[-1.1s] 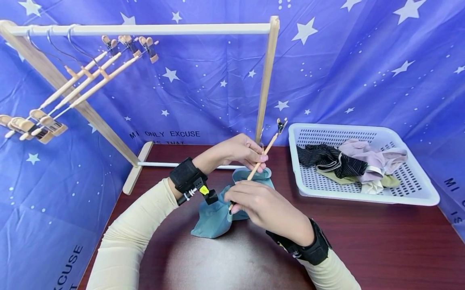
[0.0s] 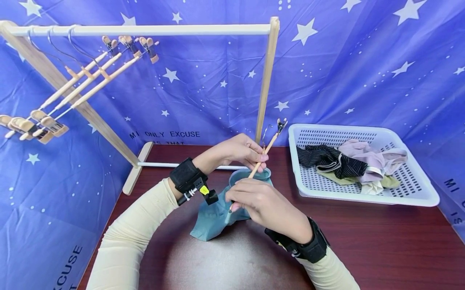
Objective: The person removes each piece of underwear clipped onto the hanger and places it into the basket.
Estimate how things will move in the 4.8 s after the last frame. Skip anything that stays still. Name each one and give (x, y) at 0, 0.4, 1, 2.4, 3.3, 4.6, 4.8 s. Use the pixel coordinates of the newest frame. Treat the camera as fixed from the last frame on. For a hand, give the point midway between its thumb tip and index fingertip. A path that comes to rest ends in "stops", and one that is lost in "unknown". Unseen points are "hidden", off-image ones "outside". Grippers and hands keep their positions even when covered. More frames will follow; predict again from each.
teal underwear: (220, 213) (228, 219) stops
wooden clip hanger: (259, 164) (259, 164) (261, 164) (258, 157) (240, 159) stops
left hand: (274, 160) (275, 158) (277, 160) (270, 160) (250, 162) stops
right hand: (234, 204) (232, 205) (232, 210) (252, 195) (245, 192) (238, 210) (241, 209)

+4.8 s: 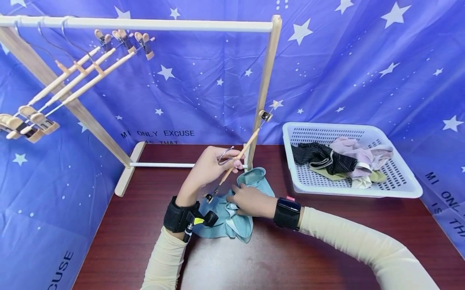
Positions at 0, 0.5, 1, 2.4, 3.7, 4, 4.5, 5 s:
teal underwear: (232, 213) (234, 212) (245, 209) (328, 154) (316, 172) (317, 176) (318, 177) (321, 179)
right hand: (238, 208) (241, 202) (254, 197) (343, 135) (319, 157) (315, 163) (312, 166) (308, 160)

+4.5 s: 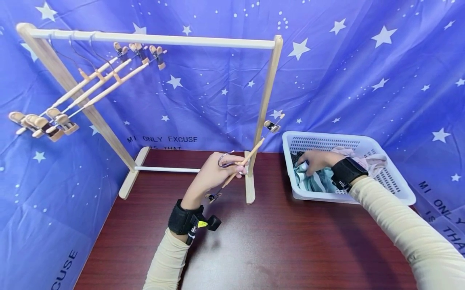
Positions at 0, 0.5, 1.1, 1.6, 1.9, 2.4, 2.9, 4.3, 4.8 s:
teal underwear: (315, 179) (316, 178) (330, 166) stops
wooden clip hanger: (243, 164) (246, 166) (240, 156) (220, 151) (202, 147) (178, 131) (150, 111) (122, 77) (123, 82)
left hand: (252, 167) (257, 170) (251, 158) (232, 153) (215, 147) (190, 134) (167, 113) (143, 72) (146, 79)
right hand: (310, 172) (306, 166) (278, 130) (264, 122) stops

